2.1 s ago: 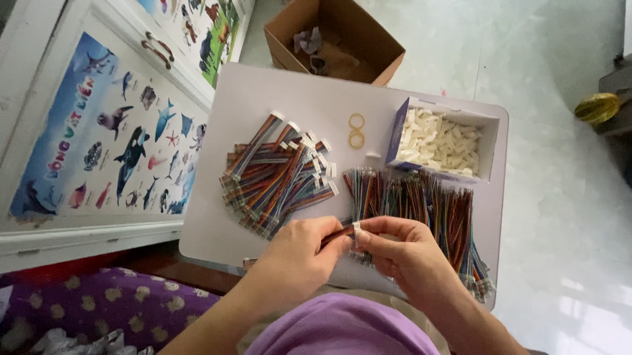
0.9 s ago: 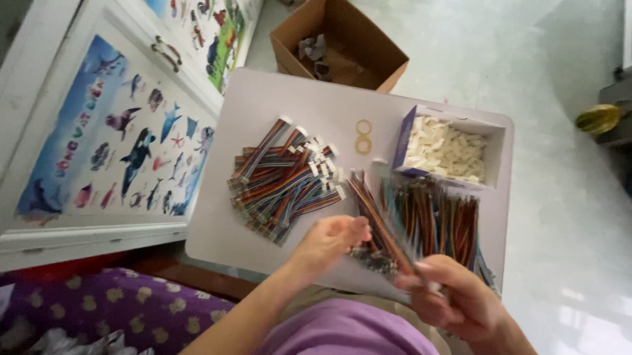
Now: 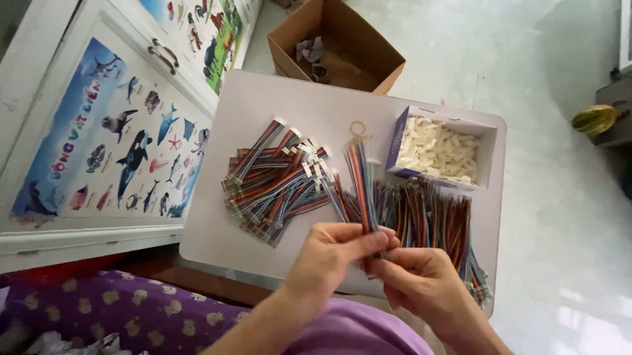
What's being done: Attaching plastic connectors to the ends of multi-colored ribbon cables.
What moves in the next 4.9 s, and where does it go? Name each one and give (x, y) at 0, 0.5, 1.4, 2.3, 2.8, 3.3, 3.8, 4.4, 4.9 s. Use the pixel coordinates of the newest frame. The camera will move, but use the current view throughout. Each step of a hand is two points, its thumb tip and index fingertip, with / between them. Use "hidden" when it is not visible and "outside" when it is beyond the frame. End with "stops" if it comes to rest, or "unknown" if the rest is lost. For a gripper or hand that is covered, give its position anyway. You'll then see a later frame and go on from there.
rainbow ribbon cable: (364, 202) (348, 274) (343, 278) (311, 272) (309, 285) (314, 292) (320, 309) (310, 293) (308, 291)
white plastic connector: hidden hidden hidden (389, 240) (373, 250) (366, 254) (354, 276) (370, 271) (367, 268)
left hand: (381, 237)/(390, 239) (377, 233)/(382, 243) (372, 240)/(384, 252) (346, 233)/(356, 240) (342, 251)/(351, 258) (351, 267)/(357, 276) (357, 303)/(360, 309) (353, 282)/(352, 292) (353, 278)/(349, 289)
right hand: (379, 260)/(372, 278) (413, 210)/(381, 227) (397, 217)/(366, 225) (394, 238)/(376, 217) (379, 247)/(363, 235) (376, 253)/(365, 252) (366, 278)/(347, 263) (381, 267)/(366, 267) (380, 265)/(365, 259)

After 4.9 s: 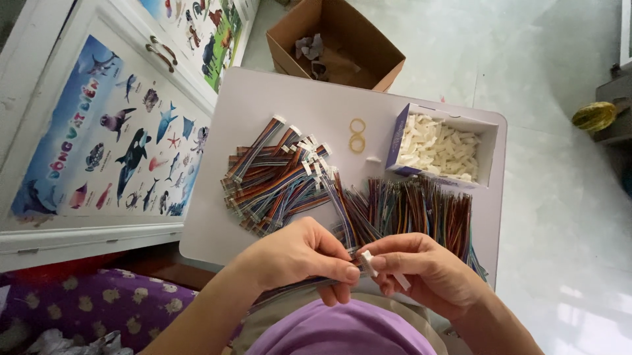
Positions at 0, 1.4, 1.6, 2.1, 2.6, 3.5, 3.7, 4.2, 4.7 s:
rainbow ribbon cable: (308, 284) (311, 289) (315, 289) (311, 288) (314, 287) (330, 253) (334, 256) (345, 253) (336, 248)
white plastic connector: (368, 262) (368, 269) (368, 266) (364, 262) (357, 259) (360, 241) (365, 242) (366, 243) (362, 240)
left hand: (354, 272)/(349, 282) (352, 275)/(356, 281) (356, 274)/(358, 280) (352, 269)/(352, 277) (349, 270)/(347, 277) (352, 250)/(353, 258) (343, 238)/(349, 235) (343, 248)/(343, 254) (347, 252)/(345, 255)
right hand: (381, 258)/(366, 253) (377, 272)/(365, 264) (376, 267)/(365, 264) (371, 265)/(363, 261) (364, 263)/(357, 259) (368, 246)/(360, 242) (374, 244)/(364, 239) (373, 244)/(363, 241) (370, 248)/(362, 241)

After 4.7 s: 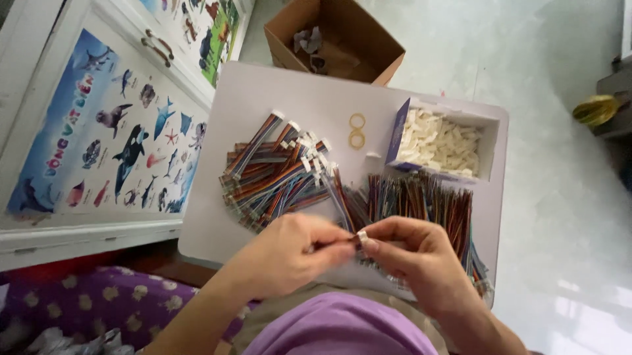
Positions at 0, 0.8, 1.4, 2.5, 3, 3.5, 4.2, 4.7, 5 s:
rainbow ribbon cable: (336, 247) (325, 240) (337, 242) (336, 238) (335, 238) (291, 190) hidden hidden hidden
rainbow ribbon cable: hidden hidden hidden hidden hidden hidden (356, 213) (372, 199) (365, 199)
white plastic connector: (361, 239) (359, 231) (361, 241) (353, 231) (351, 230) hidden hidden hidden hidden
left hand: (346, 251)/(344, 254) (345, 239)/(338, 253) (343, 248)/(328, 247) (345, 238)/(340, 247) (346, 241)/(337, 243) (323, 187)/(312, 174) (359, 215)/(355, 227) (370, 236)/(382, 233) (372, 220)/(381, 224)
right hand: (369, 246)/(362, 239) (368, 235)/(361, 230) (370, 240)/(362, 239) (360, 235)/(354, 233) (358, 235)/(350, 232) (413, 204)/(400, 217) (364, 253)/(373, 263) (381, 248)/(373, 260) (369, 260)/(360, 274)

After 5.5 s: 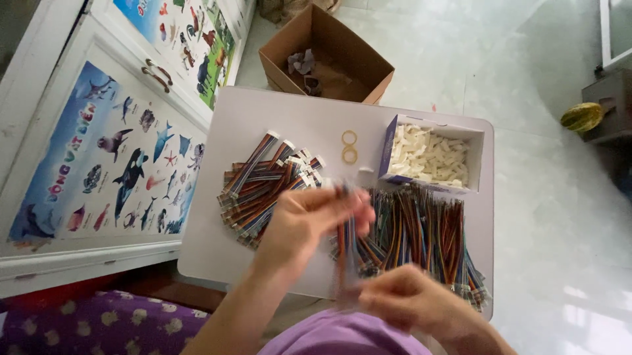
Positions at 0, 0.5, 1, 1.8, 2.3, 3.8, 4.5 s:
rainbow ribbon cable: (347, 247) (349, 290) (339, 294) (314, 293) (319, 302) (312, 297) (316, 294)
left hand: (354, 200)/(365, 206) (378, 250)/(385, 256) (376, 252)/(386, 257) (346, 256)/(356, 265) (360, 280)/(367, 285) (350, 275)/(349, 283) (348, 282)/(347, 290)
right hand: (366, 301)/(355, 309) (399, 212)/(370, 231) (381, 228)/(363, 239) (383, 245)/(369, 232) (372, 267)/(350, 269) (368, 263)/(360, 263) (367, 277)/(359, 273)

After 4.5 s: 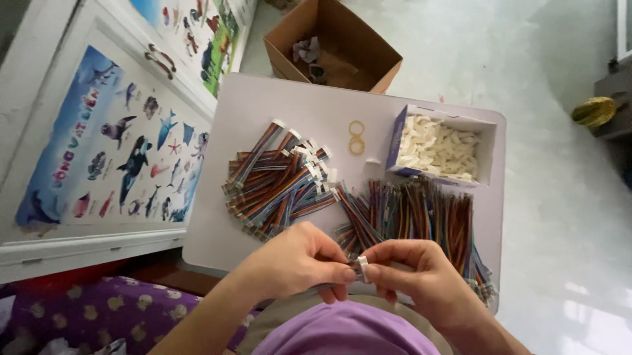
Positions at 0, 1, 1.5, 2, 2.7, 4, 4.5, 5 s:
rainbow ribbon cable: (318, 287) (327, 254) (328, 253) (270, 183) (253, 175) stops
rainbow ribbon cable: hidden hidden hidden hidden (372, 230) (349, 271) (343, 279) (336, 281)
white plastic connector: (363, 267) (359, 250) (358, 252) hidden hidden hidden hidden hidden
left hand: (350, 275)/(349, 283) (346, 259)/(340, 272) (344, 250)/(345, 262) (320, 198)/(313, 176) (360, 238)/(374, 228) (376, 235)/(384, 236) (374, 239)/(380, 249) (371, 243)/(378, 245)
right hand: (369, 270)/(360, 266) (368, 251)/(359, 248) (363, 255)/(356, 254) (424, 204)/(411, 208) (395, 260)/(391, 273) (401, 208)/(373, 221) (396, 203)/(365, 225) (388, 214)/(354, 231)

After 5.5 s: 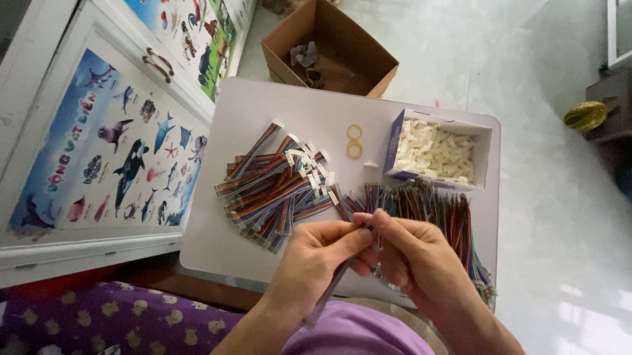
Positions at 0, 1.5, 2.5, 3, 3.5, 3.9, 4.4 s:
rainbow ribbon cable: (338, 276) (317, 295) (320, 291) (323, 284) (332, 273) (339, 260) (300, 223)
white plastic connector: hidden (375, 267) (370, 260) (360, 268) (364, 268) (369, 253) hidden
left hand: (365, 234)/(378, 244) (358, 276)/(358, 287) (360, 270)/(359, 281) (352, 277)/(349, 284) (355, 277)/(349, 284) (357, 264)/(347, 273) (335, 220)/(336, 217)
right hand: (386, 216)/(358, 224) (387, 267)/(368, 258) (383, 261)/(369, 250) (360, 273)/(353, 264) (365, 273)/(359, 268) (374, 258)/(365, 252) (393, 219)/(388, 216)

